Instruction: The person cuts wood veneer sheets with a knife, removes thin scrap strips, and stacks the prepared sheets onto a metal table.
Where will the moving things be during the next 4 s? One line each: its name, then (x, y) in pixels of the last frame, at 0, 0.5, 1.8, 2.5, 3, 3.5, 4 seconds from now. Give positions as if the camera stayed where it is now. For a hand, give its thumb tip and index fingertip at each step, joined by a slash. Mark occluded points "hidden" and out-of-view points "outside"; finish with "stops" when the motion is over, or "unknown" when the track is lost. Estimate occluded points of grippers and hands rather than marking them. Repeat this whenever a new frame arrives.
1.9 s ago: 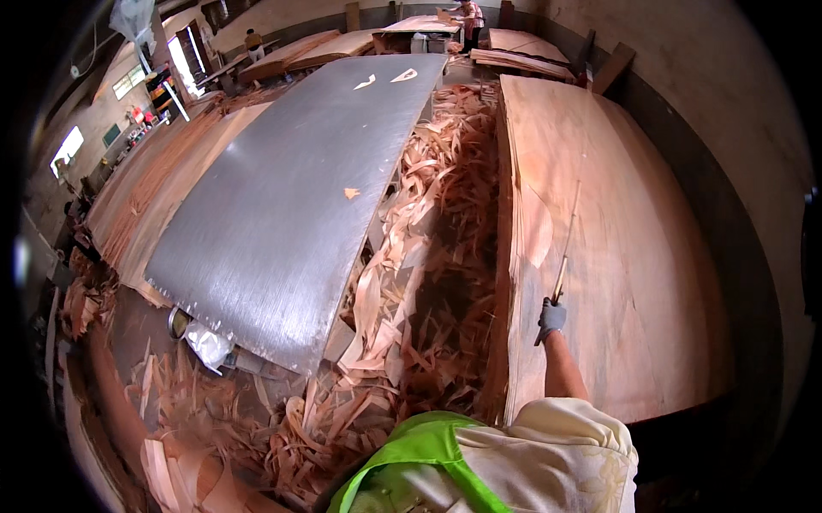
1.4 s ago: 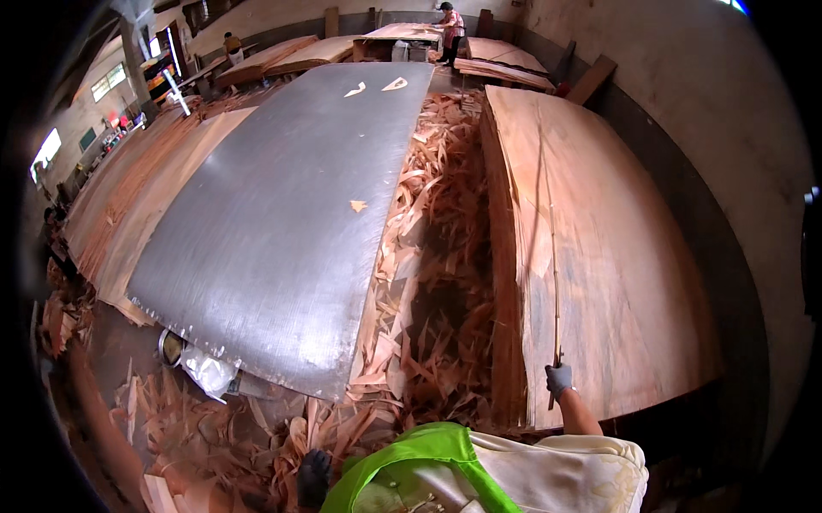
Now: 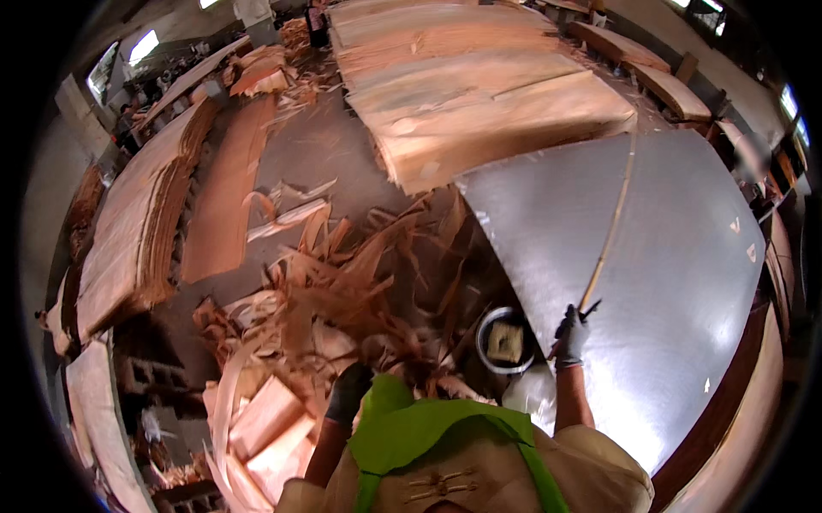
long bamboo stick: (616, 218) (508, 102) (422, 76) (422, 112) (418, 117) (434, 113) hidden
small dark knife: (590, 310) (483, 173) (392, 165) (400, 210) (414, 203) (394, 145) (377, 98)
large veneer sheet with holes: (495, 118) (495, 118) (495, 118) (428, 133) (430, 132) (440, 89) (442, 92)
left hand: (368, 379)/(368, 371) (298, 247)/(306, 244) (368, 95)/(372, 96) (360, 124)/(363, 125) (355, 129)/(357, 130) (348, 125)/(345, 128) (371, 154)/(373, 155)
right hand: (575, 307)/(572, 315) (470, 170)/(465, 175) (386, 161)/(385, 165) (397, 204)/(398, 210) (410, 200)/(411, 205) (413, 110)/(413, 109) (377, 99)/(380, 102)

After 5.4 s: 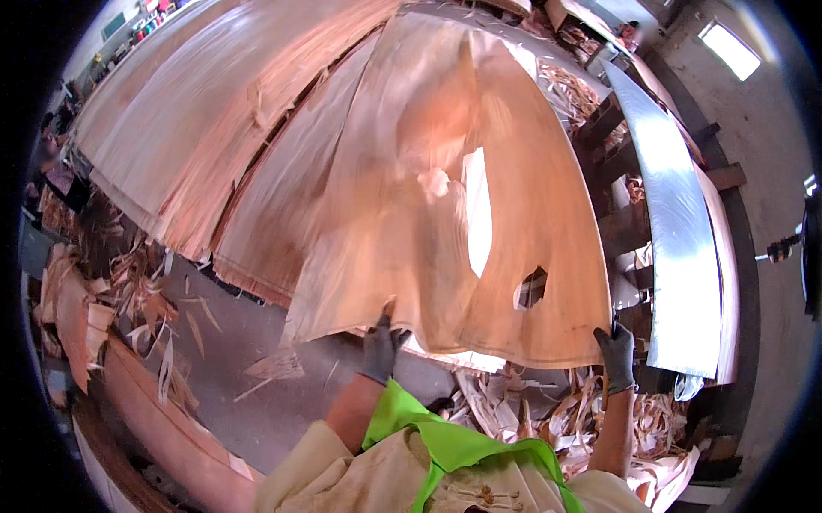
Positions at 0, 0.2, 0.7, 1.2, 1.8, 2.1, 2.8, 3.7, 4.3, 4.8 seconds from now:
long bamboo stick: hidden hidden hidden hidden hidden hidden hidden hidden (709, 369) (716, 352)
small dark knife: (614, 318) (633, 325) (699, 359) (728, 368) (737, 375) (739, 378) (733, 353) (702, 370) (706, 370) (709, 370)
large veneer sheet with holes: (443, 205) (497, 209) (640, 246) (706, 252) (742, 289) (738, 310) (704, 316) (709, 287) (717, 288) (714, 295)
left hand: (404, 320)/(399, 304) (503, 312)/(503, 305) (714, 332)/(707, 333) (747, 344)/(747, 337) (748, 342)/(746, 339) (723, 355)/(728, 345) (665, 349)/(661, 342) (649, 348)/(640, 344) (666, 344)/(658, 339) (665, 338)/(659, 335)
right hand: (598, 331)/(600, 330) (619, 338)/(619, 335) (685, 369)/(683, 373) (718, 371)/(715, 367) (729, 375)/(728, 374) (732, 378)/(730, 378) (728, 357)/(727, 358) (700, 368)/(698, 373) (696, 384)/(696, 385) (705, 372)/(705, 374)

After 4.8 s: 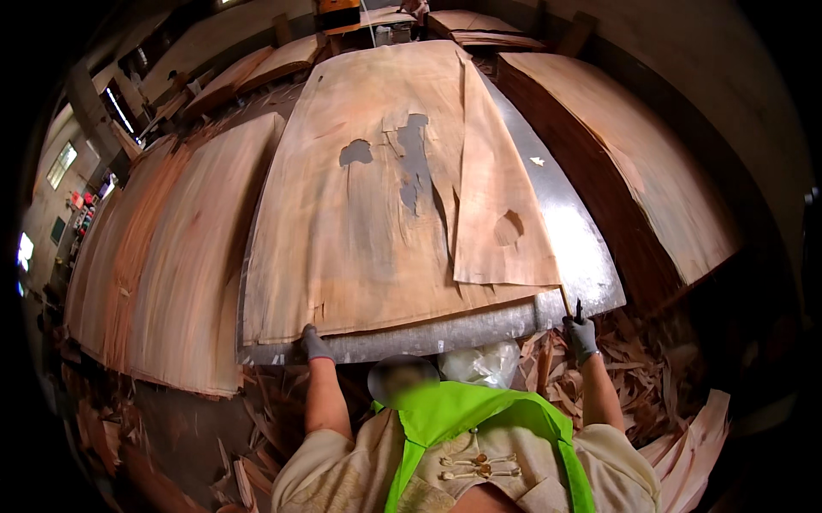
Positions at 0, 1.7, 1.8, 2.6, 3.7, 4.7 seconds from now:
long bamboo stick: (557, 272) (498, 227) stops
small dark knife: (578, 309) (534, 510) outside outside outside outside
veneer strip with a knot: hidden (589, 510) (589, 510) (589, 510) outside (635, 374)
left hand: (314, 322)/(316, 320) (299, 336)/(294, 327) (296, 331)/(290, 324) (483, 377)/(480, 364) (578, 453)/(589, 454) (618, 404)/(620, 398)
right hand: (569, 319)/(570, 323) outside outside outside outside outside

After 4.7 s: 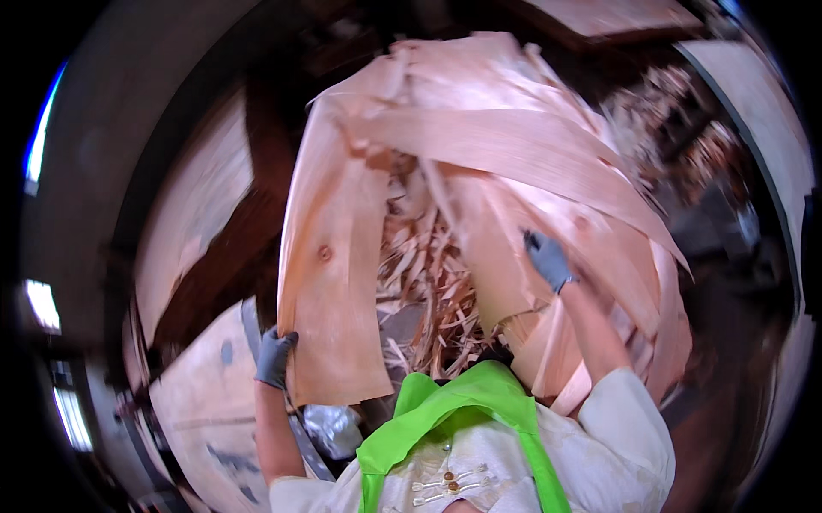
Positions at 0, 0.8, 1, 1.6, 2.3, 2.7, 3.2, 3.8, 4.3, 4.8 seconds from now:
small dark knife: (529, 239) hidden hidden hidden hidden (267, 505) (336, 450) (189, 471) (312, 507) (335, 502)
veneer strip with a knot: (327, 237) (346, 342) (353, 379) (299, 448) (278, 473) (292, 468) (302, 471) outside (312, 507) (312, 508)
plain pale veneer strip: hidden (283, 381) (275, 419) outside outside (295, 488) (285, 475) outside (290, 508) (291, 508)
left hand: (296, 336)/(295, 327) outside/(330, 504) outside outside outside outside outside outside outside outside
right hand: (527, 243)/(529, 240) (348, 319)/(334, 322) (337, 367)/(324, 360) (219, 457)/(210, 446) (182, 498)/(190, 499) (252, 502)/(264, 502) (316, 438)/(323, 440) (181, 475)/(183, 474) (310, 511)/(318, 506) (345, 508)/(345, 507)

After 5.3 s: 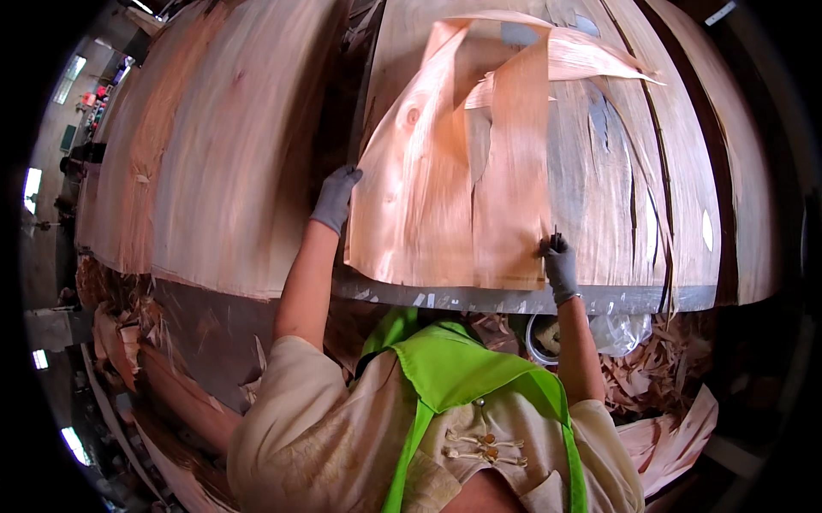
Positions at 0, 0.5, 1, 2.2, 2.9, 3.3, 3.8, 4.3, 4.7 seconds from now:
small dark knife: (555, 236) (555, 285) (591, 247) (536, 295) (525, 298) (686, 310) (570, 307) (438, 297) (542, 246)
veneer strip with a knot: (417, 115) (409, 142) (431, 138) (445, 143) (448, 130) (460, 80) (537, 98) (553, 120) (544, 82)
plain pale veneer strip: (518, 141) (518, 139) (528, 143) (520, 133) (514, 102) (643, 154) (650, 183) (578, 170) (555, 152)
left hand: (361, 172)/(362, 169) (370, 222)/(364, 214) (510, 248)/(510, 225) (533, 275)/(529, 270) (525, 253)/(520, 249) (568, 181)/(564, 180) (568, 170)/(572, 185) (540, 177)/(533, 165) (541, 159)/(536, 145)
right hand: (542, 245)/(542, 244) (536, 292)/(537, 287) (565, 249)/(564, 255) (551, 270)/(541, 271) (543, 252)/(539, 260) (724, 312)/(722, 303) (571, 312)/(579, 291) (437, 312)/(428, 297) (526, 192)/(525, 177)

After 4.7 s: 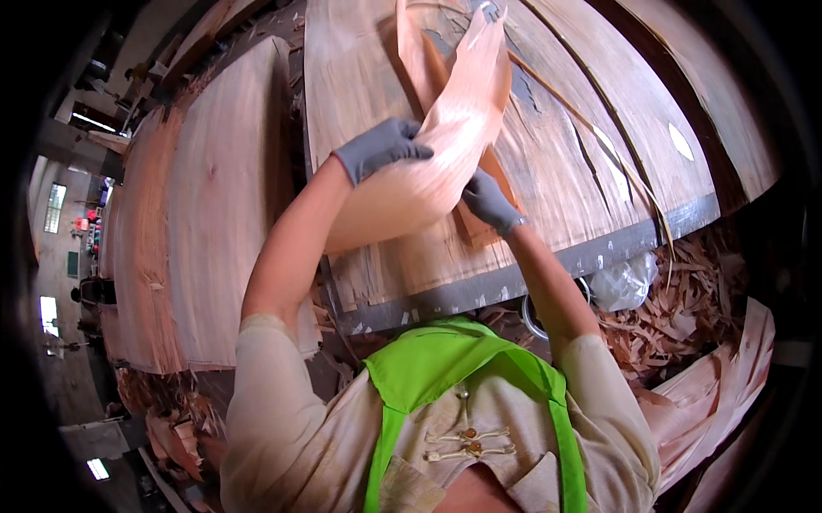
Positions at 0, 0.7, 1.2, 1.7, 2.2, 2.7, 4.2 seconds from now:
small dark knife: (494, 230) (587, 134) (396, 217) (377, 225) (404, 271) (414, 302) (376, 330)
veneer strip with a knot: (430, 83) (491, 91) (454, 115) stops
plain pale veneer strip: (450, 141) (217, 165) (324, 129) (316, 165) (319, 192) (325, 187) (339, 179)
left hand: (434, 155)/(434, 143) (171, 231)/(167, 215) (300, 112)/(289, 108) (273, 132)/(280, 120) (301, 152)/(308, 149) (317, 163)/(324, 158) (335, 155)/(334, 147)
right hand: (456, 187)/(449, 174) (587, 134)/(586, 134) (390, 233)/(395, 208) (361, 241)/(369, 224) (390, 281)/(398, 287) (396, 293)/(396, 298) (365, 316)/(370, 322)

